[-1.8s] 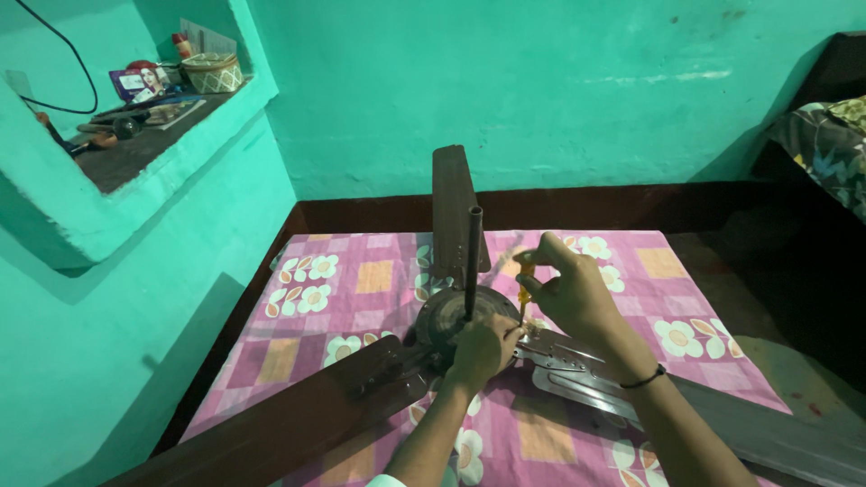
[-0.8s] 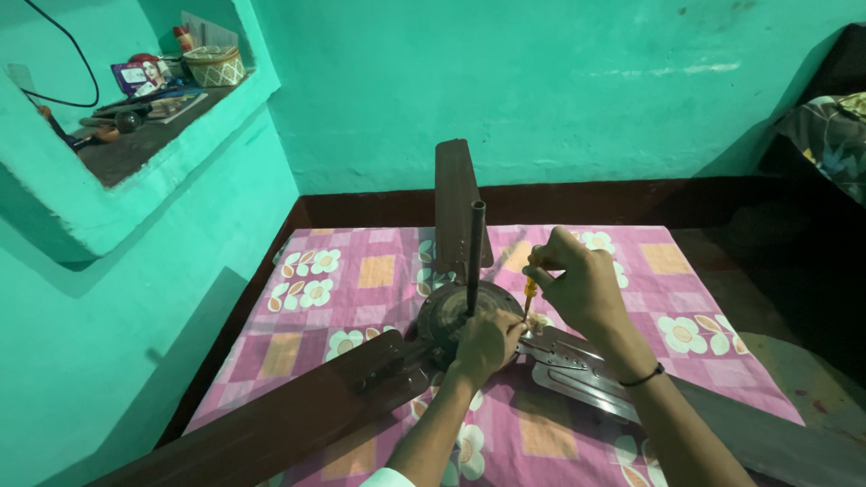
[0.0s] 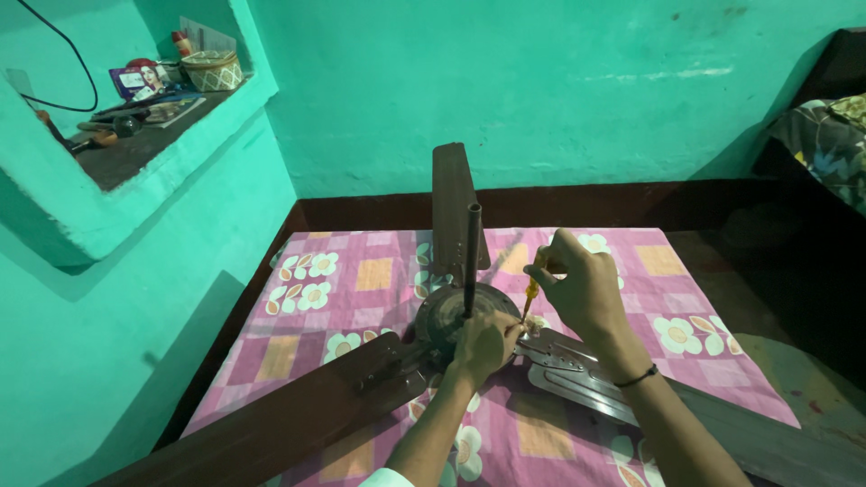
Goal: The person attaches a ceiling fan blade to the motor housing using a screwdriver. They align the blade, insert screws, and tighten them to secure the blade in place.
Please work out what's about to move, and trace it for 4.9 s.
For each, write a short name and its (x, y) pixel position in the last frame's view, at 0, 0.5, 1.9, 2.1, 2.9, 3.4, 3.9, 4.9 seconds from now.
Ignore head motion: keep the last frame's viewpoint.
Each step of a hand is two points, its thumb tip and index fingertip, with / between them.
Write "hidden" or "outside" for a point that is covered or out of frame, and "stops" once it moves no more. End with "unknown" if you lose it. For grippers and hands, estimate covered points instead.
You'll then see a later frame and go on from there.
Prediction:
yellow-handled screwdriver: (533, 285) (528, 289) (529, 289) (529, 289) (544, 291) (552, 294) (562, 304) (534, 305)
left hand: (522, 324)/(519, 326) (523, 327)/(519, 326) (509, 307)/(515, 329) (510, 337)/(514, 329) (508, 346)/(519, 331) (518, 342)/(522, 326) (511, 339)/(514, 330) (513, 347)/(517, 332)
right hand: (527, 269)/(550, 260) (525, 269)/(550, 257) (525, 272)/(550, 262) (524, 272)/(546, 264) (547, 270)/(569, 262) (563, 272)/(590, 265) (569, 281)/(593, 271) (544, 284)/(559, 269)

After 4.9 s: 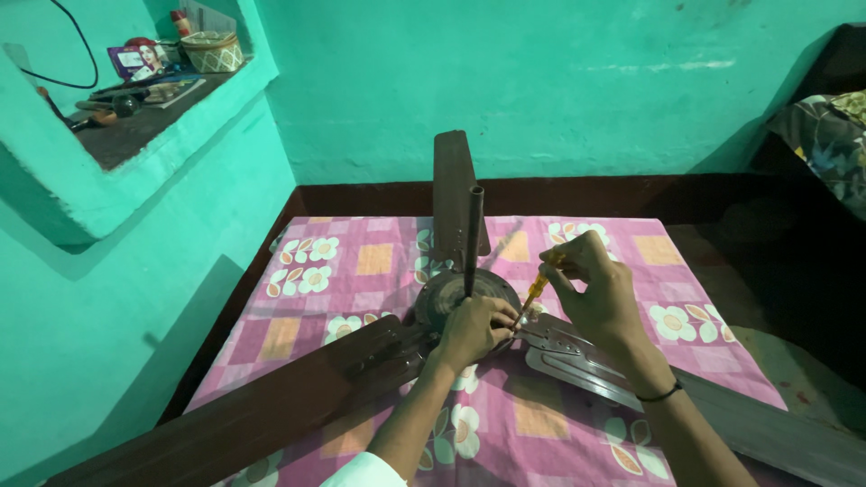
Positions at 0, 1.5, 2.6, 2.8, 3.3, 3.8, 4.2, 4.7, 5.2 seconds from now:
left hand: (512, 331)/(517, 316) (513, 356)/(513, 338) (503, 345)/(517, 335) (514, 327)/(522, 315) (511, 330)/(517, 321) (509, 329)/(513, 308) stops
right hand: (547, 267)/(562, 253) (539, 268)/(560, 255) (549, 266)/(570, 256) (551, 263)/(572, 252) (557, 260)/(578, 252) (550, 259)/(570, 247) (547, 260)/(569, 255) (542, 264)/(563, 255) (530, 268)/(547, 261)

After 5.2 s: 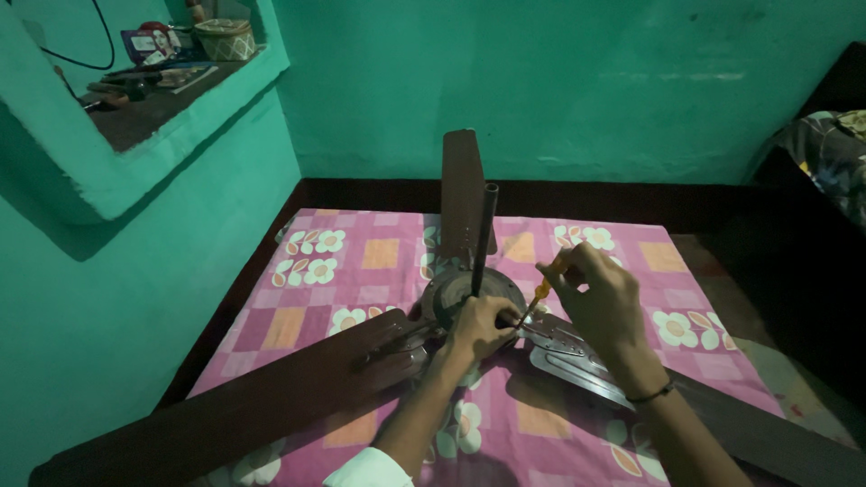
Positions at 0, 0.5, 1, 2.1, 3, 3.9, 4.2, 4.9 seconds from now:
yellow-handled screwdriver: (543, 289) (534, 290) (553, 284) (563, 290) (550, 292) stops
right hand: (542, 268)/(559, 263) (543, 273)/(552, 269) (565, 255)/(586, 249) (575, 265)/(593, 258) (558, 270)/(576, 264) (563, 272)/(567, 260) (564, 273)/(571, 263) (568, 272)/(574, 261)

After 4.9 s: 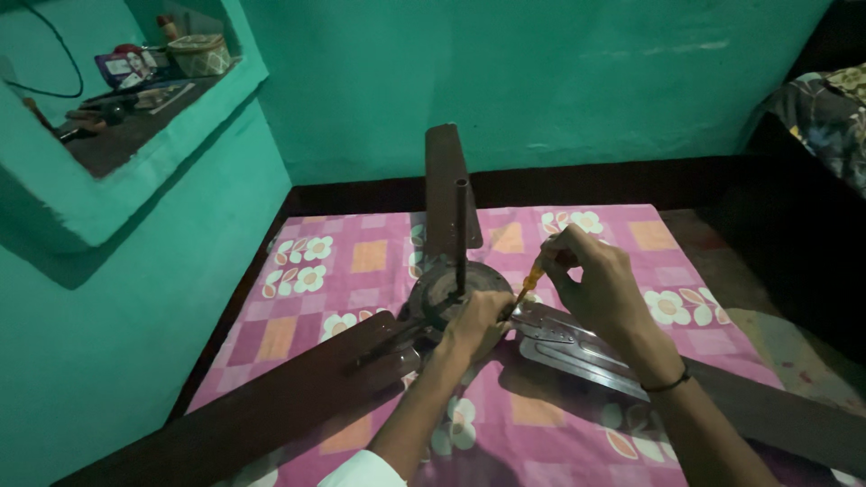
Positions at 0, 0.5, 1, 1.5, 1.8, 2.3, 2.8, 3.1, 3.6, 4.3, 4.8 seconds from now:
yellow-handled screwdriver: (530, 280) (532, 281) (529, 281) (531, 282) (526, 285) (571, 285) hidden hidden hidden hidden hidden
dark brown fan blade: (721, 400) (721, 400) (721, 400) (721, 400) (721, 400) (721, 400) (704, 395) (703, 393) (697, 397) stops
left hand: (515, 323)/(518, 302) (507, 318)/(511, 305) (507, 317)/(509, 300) (507, 321)/(510, 303) (508, 319)/(511, 305) (505, 323)/(513, 299) (497, 321)/(503, 291) (501, 320)/(506, 303) (497, 321)/(504, 305) (499, 318)/(501, 302) (498, 323)/(498, 316)
right hand: (547, 262)/(551, 250) (549, 261)/(554, 251) (544, 263)/(553, 251) (543, 262)/(552, 259) (527, 265)/(535, 261) (551, 273)/(539, 270) (522, 328)/(505, 318) (516, 324)/(506, 319) (516, 324)/(514, 318) (515, 331)/(505, 310) (510, 333)/(511, 322)

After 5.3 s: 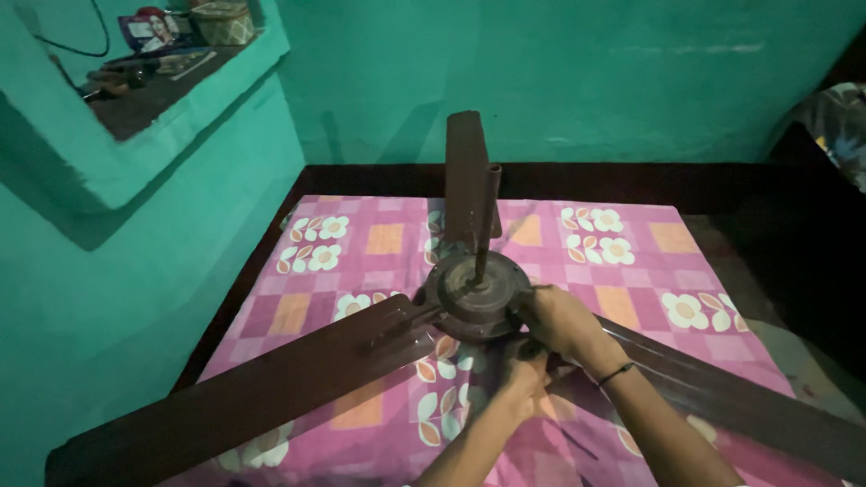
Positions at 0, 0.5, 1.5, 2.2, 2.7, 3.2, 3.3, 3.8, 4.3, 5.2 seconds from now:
dark brown fan blade: (714, 399) (708, 391) (700, 408) stops
left hand: (550, 342)/(560, 342) (549, 342)/(561, 343) (546, 345)/(535, 342) (550, 340)/(556, 342) (547, 345)/(545, 338) (549, 344)/(549, 343) (548, 344)/(544, 340) (548, 346)/(554, 345) (539, 355)/(534, 336) (541, 352)/(533, 342)
right hand: (521, 312)/(518, 310) (530, 321)/(513, 308) (540, 313)/(528, 301) (531, 321)/(518, 310) (521, 323)/(514, 319) (525, 318)/(519, 309) stops

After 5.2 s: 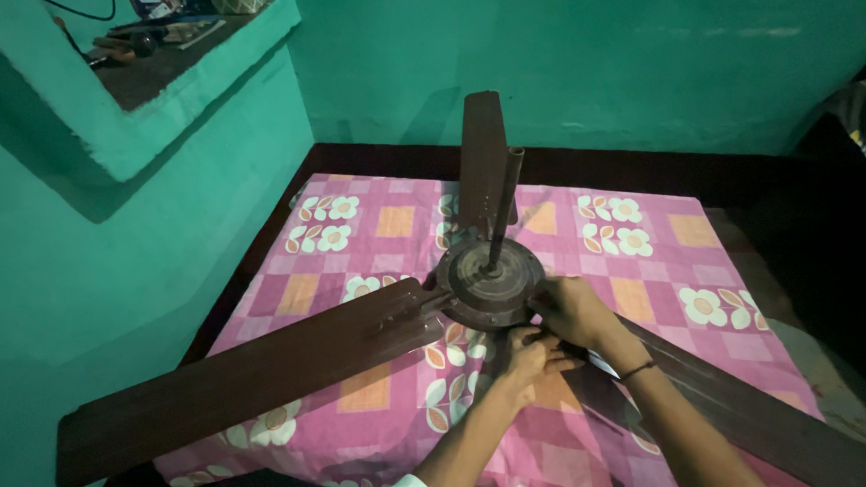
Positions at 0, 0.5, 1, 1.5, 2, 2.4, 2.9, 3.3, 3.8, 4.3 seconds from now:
yellow-handled screwdriver: hidden (611, 333) (602, 291) (580, 257) (566, 262) (564, 260) (563, 262) (558, 262) stops
dark brown fan blade: (714, 405) (724, 408) (748, 422) (741, 418) (725, 410) (725, 411) (729, 413) stops
left hand: (552, 342)/(544, 331) (559, 332)/(542, 327) (562, 331)/(570, 337) (555, 329)/(569, 333) (558, 329)/(569, 332) (558, 330)/(570, 333) (558, 330)/(569, 333) (562, 329)/(572, 333) (539, 302)/(536, 295) (536, 299)/(534, 294)
right hand: (534, 304)/(536, 303) (584, 278)/(578, 275) (599, 239)/(611, 237) (590, 236)/(607, 203) (573, 244)/(581, 208) (586, 250)/(583, 206) (582, 260)/(573, 217) (569, 251)/(564, 213) (565, 251)/(557, 211) (563, 251)/(552, 201)

